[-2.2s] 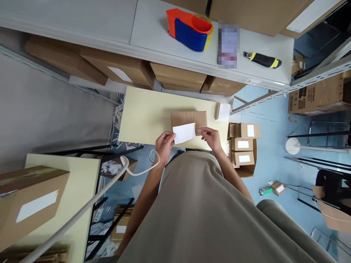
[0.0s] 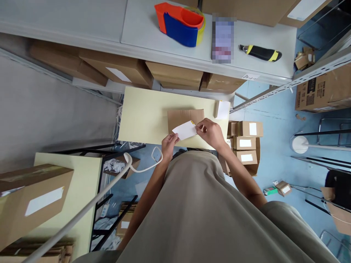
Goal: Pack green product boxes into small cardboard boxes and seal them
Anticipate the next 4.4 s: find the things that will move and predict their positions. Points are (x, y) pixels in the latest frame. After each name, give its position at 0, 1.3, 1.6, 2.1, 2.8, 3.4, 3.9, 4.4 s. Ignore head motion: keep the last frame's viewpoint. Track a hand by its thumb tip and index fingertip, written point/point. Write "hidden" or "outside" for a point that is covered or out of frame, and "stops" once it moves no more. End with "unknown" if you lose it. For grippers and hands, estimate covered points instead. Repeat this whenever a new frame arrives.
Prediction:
white adhesive label: (184, 131) (186, 122) stops
left hand: (178, 134)/(177, 135) (188, 131)/(186, 133) stops
right hand: (198, 128)/(196, 129) (185, 111)/(186, 112) (185, 112)/(186, 112) (184, 112)/(185, 109) (182, 114)/(184, 106) (192, 113)/(194, 110) (181, 113)/(185, 109) (187, 116)/(187, 109)

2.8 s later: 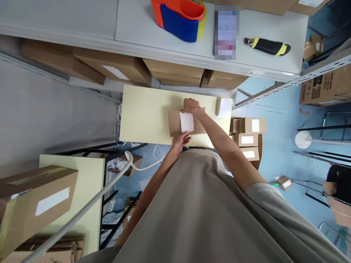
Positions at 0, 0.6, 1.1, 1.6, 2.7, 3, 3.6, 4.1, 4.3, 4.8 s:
right hand: (183, 113)/(185, 105) (193, 112)/(195, 108) (182, 112)/(186, 108) (188, 115)/(188, 107) (191, 118)/(193, 106) (188, 119)/(190, 106) (193, 121)/(197, 104) (188, 123)/(190, 104) (192, 122)/(196, 104) (184, 125)/(189, 105)

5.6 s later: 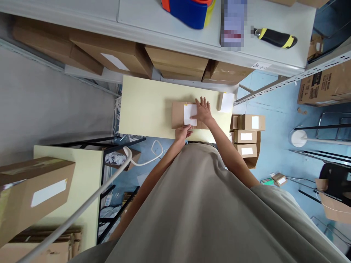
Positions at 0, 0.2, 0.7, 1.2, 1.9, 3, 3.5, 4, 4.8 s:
small brown cardboard box: (190, 115) (190, 115) (190, 115) (190, 115) (190, 115) (191, 117) (188, 119) (196, 121) (274, 159)
white adhesive label: (190, 115) (190, 115) (190, 115) (189, 115) (188, 114) (191, 116) (189, 117) (197, 120) (279, 153)
left hand: (192, 124)/(190, 126) (192, 124)/(191, 126) (192, 124)/(191, 126) (193, 123)/(191, 125) (191, 123)/(190, 125) (176, 130)/(173, 133) (170, 123)/(170, 131) (174, 118)/(171, 118) (255, 150)/(250, 154)
right hand: (189, 119)/(196, 98) (193, 118)/(202, 97) (186, 119)/(196, 98) (181, 121)/(187, 97) (183, 122)/(186, 100) (196, 126)/(208, 106) (186, 127)/(203, 110) (207, 129)/(212, 125) (281, 160)/(273, 161)

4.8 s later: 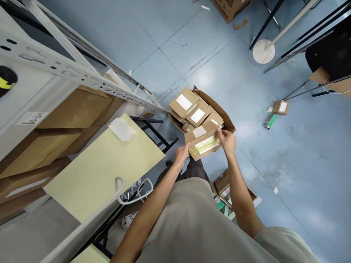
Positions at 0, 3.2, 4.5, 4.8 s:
small brown cardboard box: (203, 140) (201, 112) stops
white adhesive label: (200, 131) (199, 113) stops
left hand: (188, 141)/(191, 147) (133, 180)/(138, 182) outside outside
right hand: (218, 128)/(218, 132) (144, 162)/(149, 153) outside outside

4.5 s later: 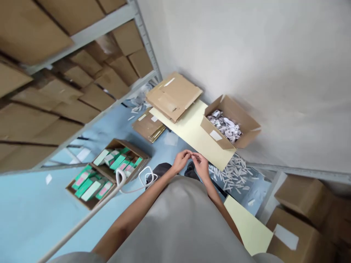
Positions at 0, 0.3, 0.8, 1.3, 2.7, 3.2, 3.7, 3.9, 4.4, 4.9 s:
green and pink product box: hidden (130, 173) (130, 173) (130, 173) (120, 171) (133, 175) (187, 233) (209, 255) outside outside
left hand: (190, 154)/(192, 156) (168, 151)/(172, 151) (110, 168)/(113, 166) (108, 176)/(110, 176) unknown
right hand: (192, 156)/(190, 154) (169, 150)/(170, 151) (107, 165)/(112, 166) (109, 173)/(110, 173) (122, 171)/(126, 164) (130, 184)/(142, 177) (185, 251)/(198, 246) outside outside outside

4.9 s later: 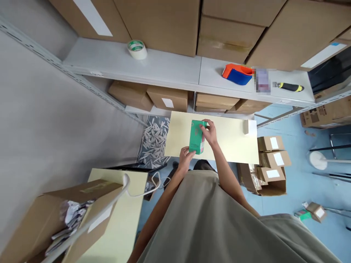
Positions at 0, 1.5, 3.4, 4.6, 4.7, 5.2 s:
green and pink product box: (197, 137) (194, 127) (195, 128) stops
left hand: (196, 152)/(189, 148) (194, 143)/(184, 140) (193, 143)/(185, 140) (194, 144)/(190, 142) (195, 144)/(188, 141) (192, 146)/(187, 142)
right hand: (201, 125)/(201, 121) (197, 116)/(198, 113) (195, 119)/(196, 114) (196, 119)/(196, 114) stops

